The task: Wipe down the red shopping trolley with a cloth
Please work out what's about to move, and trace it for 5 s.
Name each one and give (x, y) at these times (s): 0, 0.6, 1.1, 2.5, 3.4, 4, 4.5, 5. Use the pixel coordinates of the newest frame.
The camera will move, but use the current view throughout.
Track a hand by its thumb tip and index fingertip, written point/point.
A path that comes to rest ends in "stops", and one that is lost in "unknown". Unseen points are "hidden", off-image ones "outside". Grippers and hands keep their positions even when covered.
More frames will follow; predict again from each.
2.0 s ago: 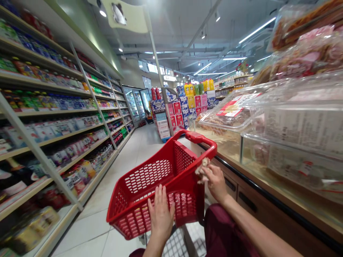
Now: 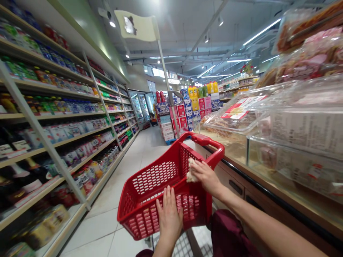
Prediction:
red shopping trolley: (169, 188) (170, 187) (172, 190) hidden (172, 182) stops
small white cloth: (191, 171) (193, 168) (209, 150) (198, 159) (178, 175) (208, 151) (205, 160) (223, 145)
right hand: (199, 170)/(192, 170) (198, 169)/(194, 168) (206, 161)/(199, 157) (198, 169)/(190, 164) (184, 178)/(178, 174) (208, 158)/(202, 153) (214, 164)/(205, 157) (225, 158)/(220, 149)

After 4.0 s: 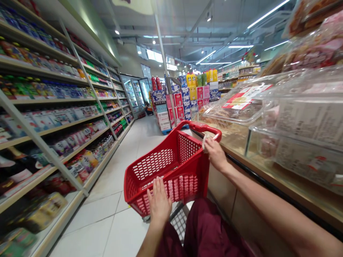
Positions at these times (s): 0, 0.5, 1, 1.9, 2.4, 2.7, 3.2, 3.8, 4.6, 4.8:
small white cloth: (207, 141) (204, 150) (222, 135) (202, 166) (186, 163) (178, 178) (161, 178) (145, 207) (169, 174) (177, 180)
left hand: (165, 195)/(161, 178) (165, 196)/(161, 178) (164, 197)/(161, 179) (165, 196)/(162, 179) (164, 197)/(161, 179) (159, 200)/(156, 182) (148, 206)/(144, 188) (133, 218)/(135, 196) (152, 201)/(153, 182) (155, 197)/(155, 180)
right hand: (207, 148)/(201, 143) (212, 153)/(204, 147) (224, 147)/(220, 139) (205, 167)/(197, 162) (191, 176)/(183, 171) (181, 186)/(174, 181) (168, 193)/(159, 190) (144, 216)/(137, 212) (176, 188)/(168, 184) (181, 185)/(174, 181)

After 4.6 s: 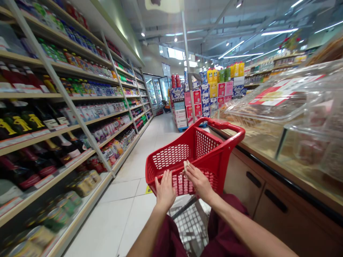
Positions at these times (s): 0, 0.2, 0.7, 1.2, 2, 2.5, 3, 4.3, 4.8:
red shopping trolley: (190, 161) (190, 161) (188, 161) (187, 163) (184, 163) (182, 164) (178, 165) (179, 150) (185, 149)
small white cloth: (186, 168) (193, 175) (201, 164) (211, 147) (223, 136) (196, 152) (205, 144) (183, 154) (197, 159)
left hand: (169, 189)/(170, 173) (172, 187)/(172, 172) (179, 186)/(178, 169) (178, 186)/(178, 170) (177, 186)/(176, 169) (176, 187)/(175, 170) (176, 182)/(175, 167) (175, 180)/(174, 166) (178, 176)/(178, 164)
right hand: (192, 182)/(185, 177) (196, 180)/(190, 175) (206, 175)/(199, 169) (214, 152)/(208, 148) (217, 145)/(211, 142) (204, 155)/(198, 153) (208, 149)/(199, 145) (182, 159)/(178, 156) (199, 166)/(192, 161)

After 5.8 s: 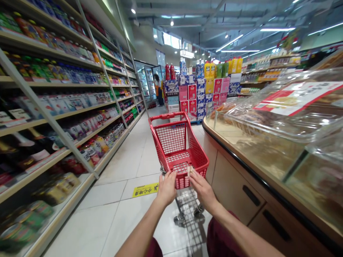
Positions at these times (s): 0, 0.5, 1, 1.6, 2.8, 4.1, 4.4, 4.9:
small white cloth: (190, 172) (196, 175) (200, 176) (200, 181) (199, 165) (186, 169) (196, 169) (191, 170)
left hand: (173, 189)/(177, 173) (181, 190)/(179, 173) (179, 193)/(179, 175) (171, 192)/(172, 175) (169, 192)/(171, 175) (174, 195)/(177, 176) stops
right hand: (195, 187)/(187, 181) (200, 184)/(192, 178) (203, 181)/(197, 174) (203, 183)/(196, 177) (196, 171)/(191, 166) (193, 177)/(186, 171) (198, 175)/(192, 169) (198, 177)/(190, 171)

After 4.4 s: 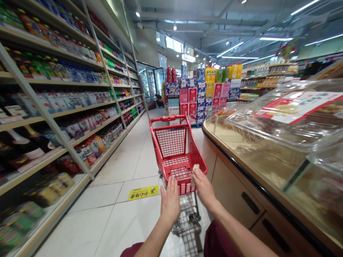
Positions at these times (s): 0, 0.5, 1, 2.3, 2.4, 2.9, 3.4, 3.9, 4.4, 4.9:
small white cloth: (195, 173) (190, 174) (201, 171) (189, 173) (198, 171) (200, 172) (188, 175) (201, 172) (182, 175) (196, 174)
left hand: (174, 200)/(177, 181) (175, 200)/(178, 181) (175, 201)/(178, 181) (178, 200)/(181, 182) (179, 200)/(182, 182) (182, 198)/(183, 181) (177, 195)/(178, 180) (176, 196)/(179, 180) (172, 196)/(175, 179) (174, 187)/(175, 177)
right hand: (197, 179)/(191, 173) (197, 181)/(190, 175) (197, 179)/(191, 171) (197, 181)/(190, 174) (199, 180)/(193, 172) (201, 178)/(194, 171) (194, 180)/(188, 173) (199, 180)/(192, 172) (186, 186)/(180, 178) (200, 180)/(193, 172)

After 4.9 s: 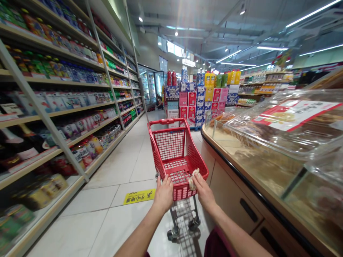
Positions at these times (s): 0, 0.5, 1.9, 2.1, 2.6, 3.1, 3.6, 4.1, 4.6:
red shopping trolley: (177, 161) (171, 162) (157, 174) (159, 172) (164, 174) (167, 175) stops
small white cloth: (194, 178) (204, 170) (186, 170) (192, 169) (177, 171) (180, 170) (134, 170) (142, 170) (180, 168)
left hand: (171, 192)/(173, 181) (184, 196)/(185, 178) (164, 191)/(164, 173) (163, 192)/(162, 173) (170, 194)/(168, 175) (155, 190)/(155, 173) (121, 186)/(120, 167) (123, 188)/(123, 168) (145, 186)/(148, 168)
right hand: (199, 186)/(192, 176) (205, 177)/(199, 170) (193, 176)/(186, 169) (193, 175)/(186, 168) (188, 179)/(180, 170) (184, 178)/(176, 168) (142, 178)/(135, 169) (146, 178)/(139, 170) (175, 170)/(168, 164)

